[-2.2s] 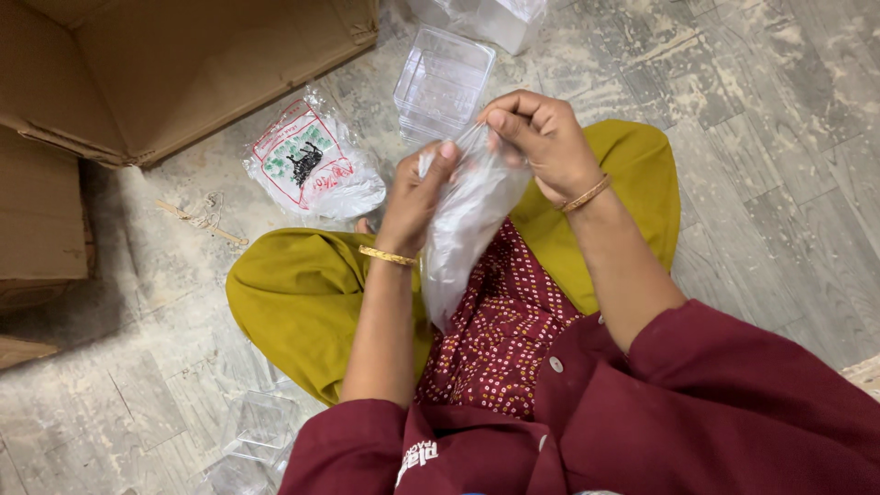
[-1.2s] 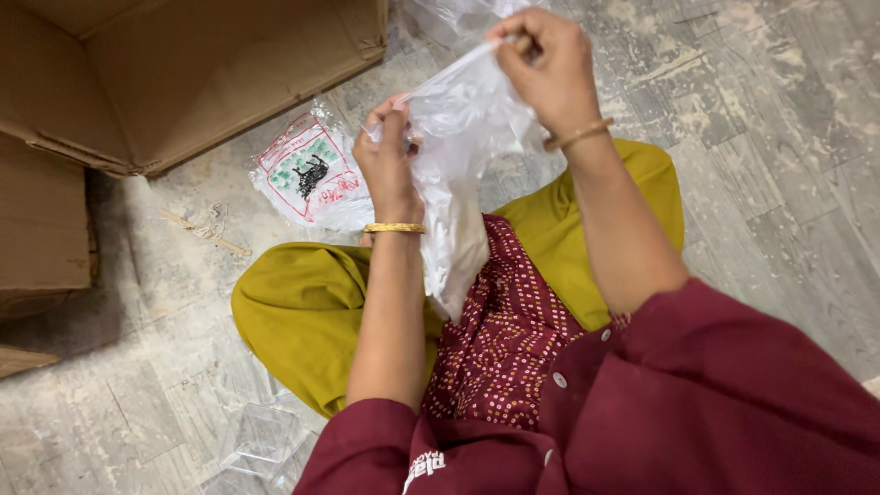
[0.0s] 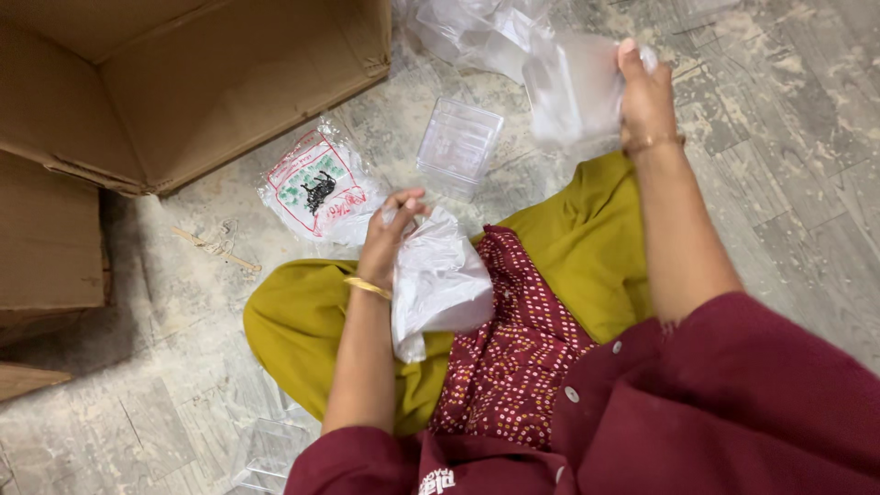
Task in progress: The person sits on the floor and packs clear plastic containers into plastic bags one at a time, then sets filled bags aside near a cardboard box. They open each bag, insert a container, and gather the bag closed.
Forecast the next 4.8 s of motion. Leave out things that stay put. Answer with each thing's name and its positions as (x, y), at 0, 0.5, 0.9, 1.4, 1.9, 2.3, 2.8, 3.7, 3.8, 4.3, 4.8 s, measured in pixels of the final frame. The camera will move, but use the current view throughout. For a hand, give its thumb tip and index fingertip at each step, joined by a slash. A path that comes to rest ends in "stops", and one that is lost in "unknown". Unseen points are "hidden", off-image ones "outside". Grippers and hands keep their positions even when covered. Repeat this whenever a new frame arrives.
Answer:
bunch of thin clear plastic bags: (437, 282) (453, 277) (465, 262) (473, 258) (470, 257) (455, 272) (461, 264) (444, 259) (449, 254) (455, 257) (455, 225)
translucent plastic bag: (577, 89) (486, 6) (486, 6) (486, 6) (486, 6) (486, 6) (486, 6) (486, 6) hidden hidden hidden
clear plastic container: (577, 89) (489, 15) hidden hidden hidden hidden hidden hidden hidden hidden hidden
translucent plastic bag: hidden hidden hidden hidden (483, 214) (496, 182) (493, 174) (494, 162) (501, 65) outside hidden
clear plastic container: (459, 140) (459, 140) (459, 140) (459, 140) (459, 140) hidden hidden (497, 160) (501, 66) outside hidden
left hand: (419, 197)/(423, 187) (438, 206)/(445, 196) (441, 183)/(455, 183) (457, 191)/(459, 179) (434, 174)/(447, 189) (426, 168)/(421, 180) (415, 148)/(417, 139) (431, 180)/(436, 150) (417, 180)/(430, 175) (406, 177)/(437, 182) (405, 150)/(440, 150)
right hand: (620, 34)/(625, 49) outside/(529, 0) (494, 139)/(480, 124) (490, 192)/(484, 187) (487, 158)/(479, 167) (489, 106)/(482, 103) (487, 87)/(484, 82) (532, 64)/(506, 88) outside/(539, 23) outside (475, 176)/(470, 170)

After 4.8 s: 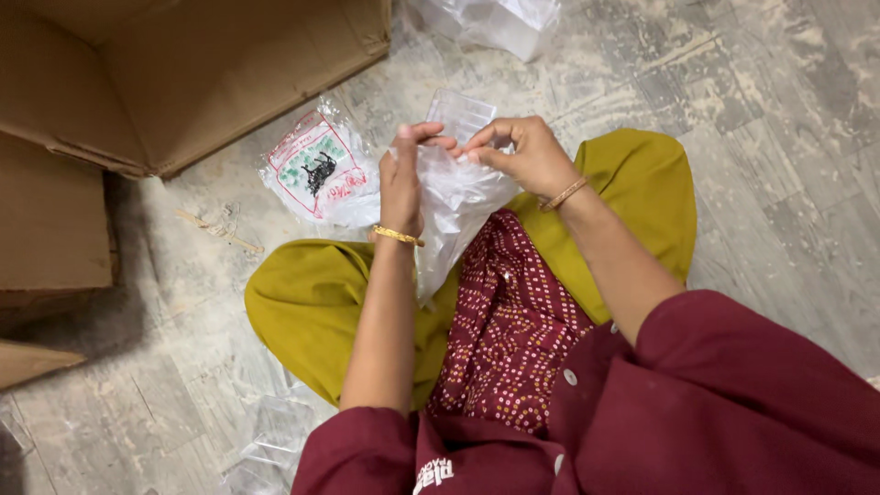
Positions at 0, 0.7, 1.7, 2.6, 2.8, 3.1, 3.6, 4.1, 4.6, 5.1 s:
bunch of thin clear plastic bags: (454, 206) (457, 225) (462, 251) (455, 262) (439, 295) (427, 268) (449, 256) (446, 256) (446, 258) (455, 251)
translucent plastic bag: hidden (468, 180) (455, 146) (480, 168) (458, 238) (472, 144) hidden hidden hidden hidden
clear plastic container: (461, 118) (461, 118) hidden (473, 162) (460, 231) (472, 144) hidden hidden hidden hidden
left hand: (402, 129)/(438, 129) (454, 162)/(449, 142) (415, 156)/(401, 147) (431, 143)/(425, 140) (445, 134)/(439, 136) (393, 159)/(402, 158) (401, 144)/(434, 148) (398, 148)/(433, 159) (398, 149)/(434, 161) (439, 168)/(446, 170)
right hand: (474, 156)/(470, 150) (476, 152)/(482, 150) (444, 75)/(429, 72) (494, 118)/(474, 128) (468, 170)/(436, 183) (505, 83)/(487, 104) (459, 52)/(451, 47) (472, 174)/(468, 170) (463, 177)/(461, 173) (472, 162)/(466, 163)

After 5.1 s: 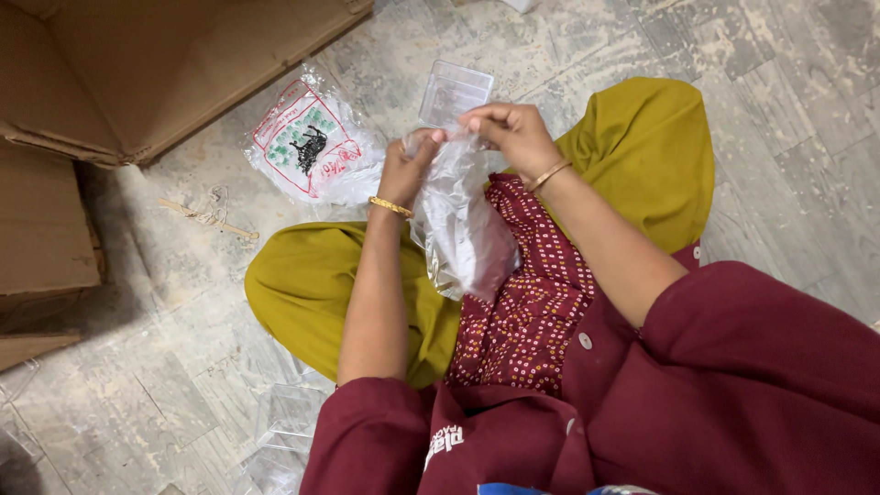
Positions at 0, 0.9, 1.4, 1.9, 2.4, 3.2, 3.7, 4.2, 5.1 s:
bunch of thin clear plastic bags: (461, 223) (454, 226) (463, 220) (477, 254) (464, 220) (478, 221) (439, 213) (461, 232) (463, 230)
translucent plastic bag: (461, 165) (466, 126) (466, 115) (457, 200) outside hidden hidden hidden hidden
clear plastic container: (457, 94) (463, 108) (466, 115) (454, 193) hidden hidden hidden hidden hidden
translucent plastic bag: hidden hidden hidden hidden hidden (453, 145) (459, 133) (453, 140) (472, 131)
left hand: (439, 134)/(445, 137) (409, 120)/(403, 110) (424, 120)/(419, 128) (440, 109)/(440, 110) (430, 105)/(443, 102) (420, 105)/(431, 101) (320, 103)/(337, 95) (397, 97)/(432, 114) (443, 106)/(457, 122)
right hand: (474, 125)/(467, 127) (434, 37)/(417, 31) (476, 104)/(480, 77) (434, 130)/(424, 150) outside (463, 112)/(462, 112) (487, 109)/(488, 109) (481, 108)/(481, 106) (491, 87)/(489, 89)

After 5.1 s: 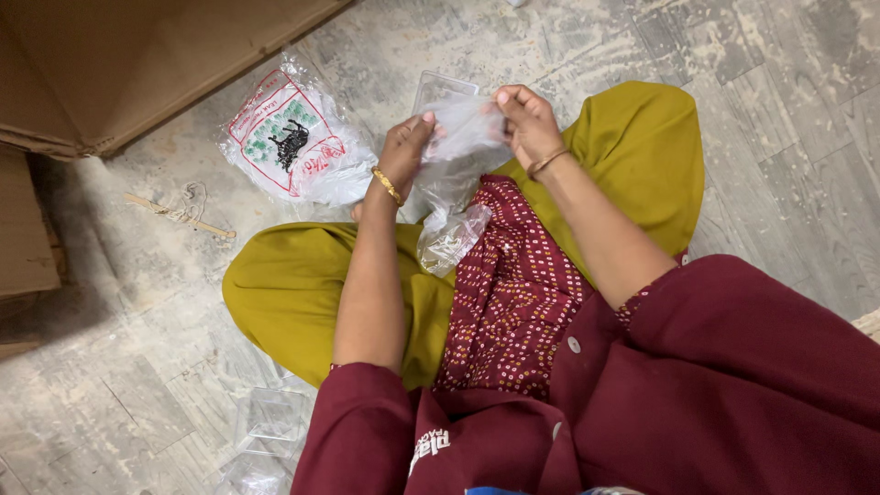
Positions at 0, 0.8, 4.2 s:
bunch of thin clear plastic bags: (451, 234) (433, 211) (462, 112)
translucent plastic bag: (462, 132) (460, 107) hidden
left hand: (433, 105)/(446, 121) (426, 59)/(413, 64) (438, 118)/(444, 107)
right hand: (483, 86)/(481, 89) (481, 36)/(475, 26) outside

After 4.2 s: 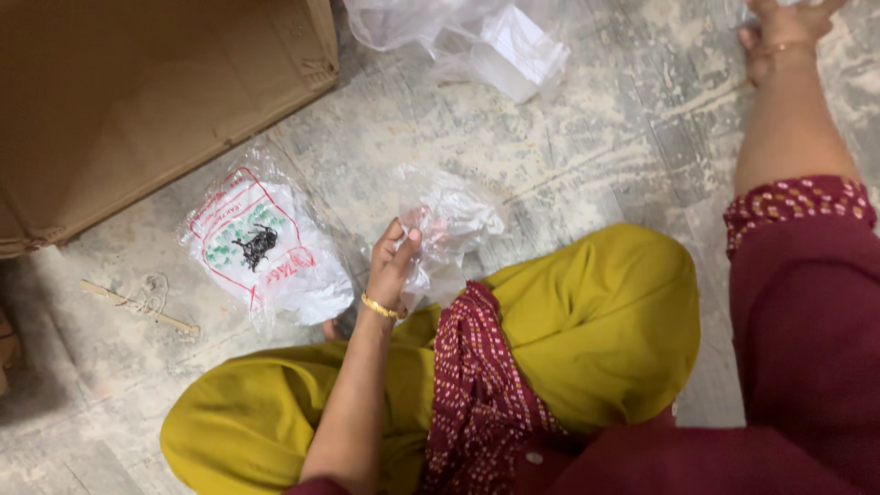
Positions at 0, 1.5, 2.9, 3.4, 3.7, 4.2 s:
bunch of thin clear plastic bags: (447, 223) (331, 276) (386, 252) (357, 256) (388, 293) (424, 312)
tall stack of clear containers: hidden (502, 165) (438, 186) stops
left hand: (419, 232)/(428, 212) (312, 258)/(322, 229) (360, 239)/(358, 200) (343, 239)/(343, 203) (357, 292)/(367, 254) (400, 286)/(406, 240)
right hand: outside (475, 227)/(489, 189) outside (493, 213)/(493, 192) (466, 260)/(436, 254) (443, 262)/(448, 255)

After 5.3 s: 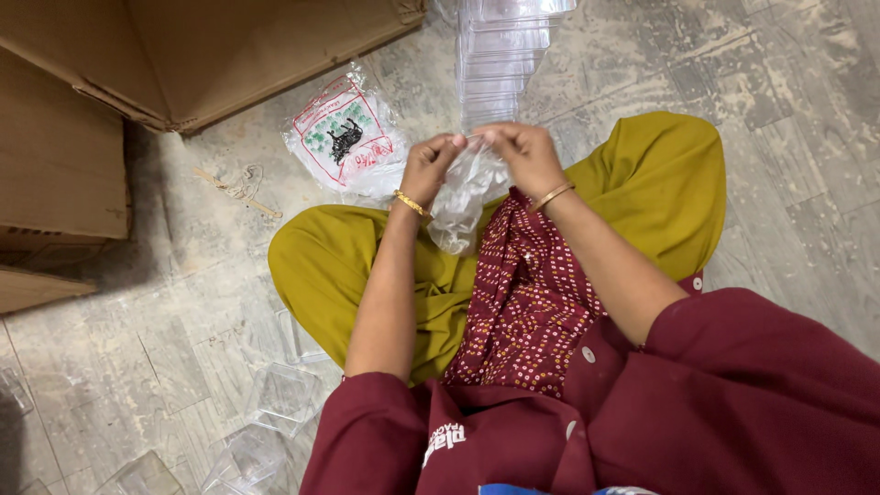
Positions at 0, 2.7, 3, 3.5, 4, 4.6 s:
bunch of white plastic bags: hidden (391, 164) (391, 160) (479, 157) (546, 140) (516, 170)
left hand: (462, 137)/(468, 150) (379, 131)/(375, 122) (398, 156)/(391, 148) (426, 144)/(433, 136) (392, 120)/(397, 116) (412, 142)/(407, 135)
right hand: (491, 134)/(481, 132) (613, 13)/(611, 8) (561, 102)/(557, 95) (521, 145)/(496, 144) (573, 115)/(566, 109) (524, 152)/(521, 148)

